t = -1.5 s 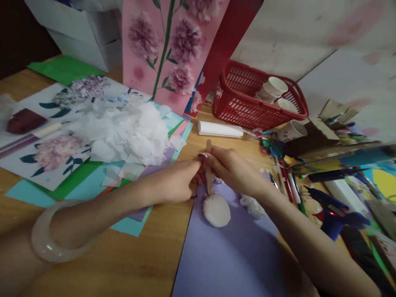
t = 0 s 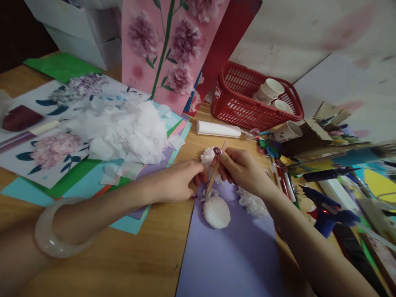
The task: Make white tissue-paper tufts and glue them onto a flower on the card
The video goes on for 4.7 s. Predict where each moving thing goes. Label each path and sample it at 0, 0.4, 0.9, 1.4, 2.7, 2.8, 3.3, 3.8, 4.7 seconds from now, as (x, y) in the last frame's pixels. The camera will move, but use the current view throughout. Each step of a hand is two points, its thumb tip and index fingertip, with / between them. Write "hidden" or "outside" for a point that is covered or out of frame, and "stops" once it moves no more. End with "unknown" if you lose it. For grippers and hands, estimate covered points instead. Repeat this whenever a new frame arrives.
pointed wooden craft stick: (215, 169) (209, 172) (214, 175) (213, 173) (219, 168) (222, 164) (213, 173) (221, 163) hidden
left hand: (192, 191)/(207, 186) (192, 192)/(210, 189) (196, 195)/(209, 200) (184, 198)/(209, 206) (184, 192)/(199, 204) (181, 192)/(199, 203) (182, 193)/(197, 206) (182, 192)/(197, 206) (186, 200)/(203, 203)
right hand: (214, 147)/(220, 171) (202, 154)/(215, 177) (206, 160)/(215, 172) (207, 153)/(217, 171) (214, 144)/(221, 165) (218, 139)/(224, 160) (205, 154)/(216, 171) (215, 141)/(222, 159) unknown

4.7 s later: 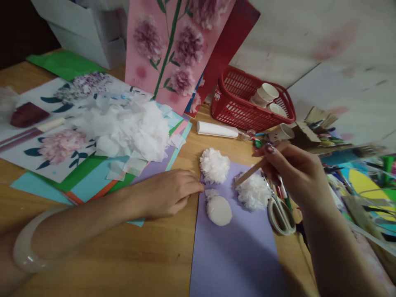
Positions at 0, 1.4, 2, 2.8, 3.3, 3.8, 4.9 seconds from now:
pointed wooden craft stick: hidden outside outside (319, 284) (335, 268) outside (227, 260)
purple card with white tissue flowers: (234, 231) (234, 231) (234, 231) (228, 221) (228, 197) (234, 193) (237, 194)
left hand: (188, 195)/(203, 198) (206, 276)/(202, 240) outside outside outside/(260, 273) outside/(269, 276) (191, 233)/(202, 209)

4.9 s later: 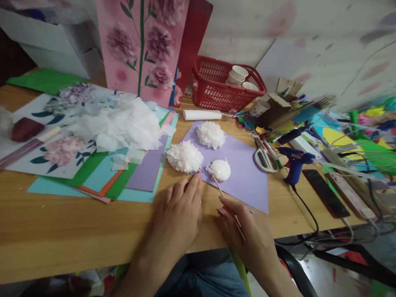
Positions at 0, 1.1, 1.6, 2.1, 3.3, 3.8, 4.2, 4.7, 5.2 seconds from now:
pointed wooden craft stick: (228, 206) (223, 208) (261, 199) (292, 192) (277, 213) (267, 216) (267, 220) (256, 224) (242, 214)
small white tissue square: hidden hidden hidden hidden (220, 190) (218, 190) (216, 189) (213, 182) (219, 179)
left hand: (196, 199)/(202, 180) (196, 204)/(204, 184) (188, 198)/(195, 193) (162, 117)/(167, 118) (226, 188)/(225, 170) (222, 190)/(224, 170) (220, 189)/(221, 169) (214, 181)/(219, 160) (214, 182)/(220, 166)
right hand: (224, 211)/(219, 203) (222, 218)/(215, 211) unknown

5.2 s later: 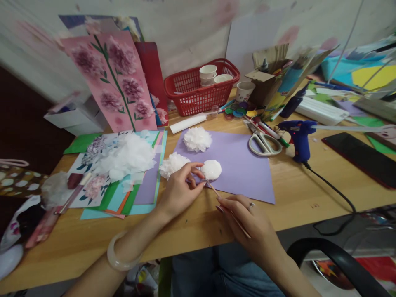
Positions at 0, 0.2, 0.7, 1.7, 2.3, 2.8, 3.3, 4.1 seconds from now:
pointed wooden craft stick: (226, 208) (224, 206) (216, 203) (253, 241) (314, 243) (322, 193) (320, 209) (317, 244)
left hand: (201, 183)/(203, 167) (193, 182)/(197, 174) (195, 182)/(196, 184) (220, 201)/(217, 208) (169, 208)/(164, 210) (174, 203)/(179, 194) (201, 202)/(200, 204) (225, 223)/(238, 240)
right hand: (224, 208)/(216, 205) (223, 208)/(214, 202) (215, 205)/(209, 200) (255, 247)/(244, 240) (329, 263)/(303, 239) (301, 213)/(287, 224) unknown

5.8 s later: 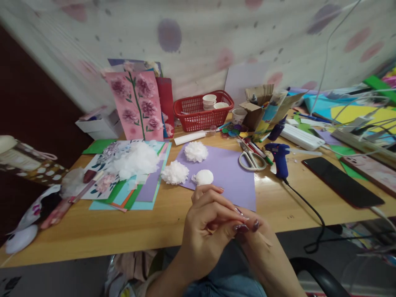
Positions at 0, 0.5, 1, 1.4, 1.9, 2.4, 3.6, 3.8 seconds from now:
pointed wooden craft stick: (243, 214) (284, 205) (291, 191) (276, 191) (286, 219) (269, 211) (244, 199) (247, 184)
left hand: (245, 224)/(247, 226) (144, 196)/(152, 220) (120, 192)/(124, 189) (130, 198)/(132, 186) (110, 191)/(113, 210) (124, 183)/(121, 176) (131, 195)/(130, 190) (134, 195)/(133, 189)
right hand: (242, 217)/(215, 216) (284, 198)/(269, 216) (274, 193)/(269, 197) (261, 193)/(257, 194) (275, 205)/(280, 245) (255, 205)/(249, 224) (228, 203)/(236, 225) (241, 193)/(229, 191)

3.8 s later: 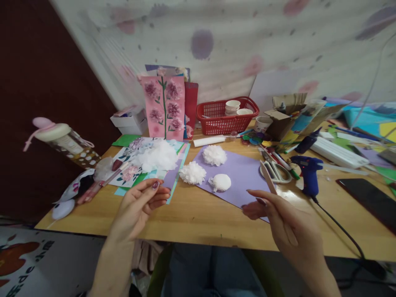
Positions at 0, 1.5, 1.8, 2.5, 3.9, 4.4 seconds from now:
pointed wooden craft stick: (273, 194) (306, 200) hidden hidden (255, 211) (258, 212)
small white tissue square: hidden hidden (154, 176) (183, 185) (216, 203) (219, 200)
left hand: (161, 186)/(158, 182) (157, 181)/(160, 180) (152, 175)/(153, 175) (178, 184)/(176, 178) (215, 201)/(219, 190) (218, 202)/(220, 190)
right hand: (266, 203)/(252, 199) (287, 209)/(274, 204) unknown

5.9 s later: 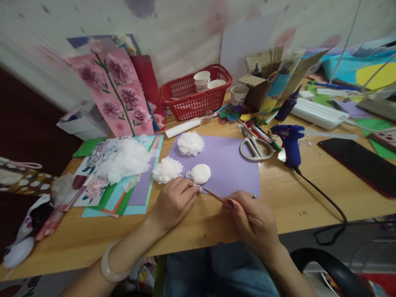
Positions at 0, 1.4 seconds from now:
pointed wooden craft stick: (231, 205) (210, 207)
left hand: (196, 190)/(199, 189) (182, 197)/(187, 194)
right hand: (232, 200)/(224, 211) (205, 206)/(204, 206)

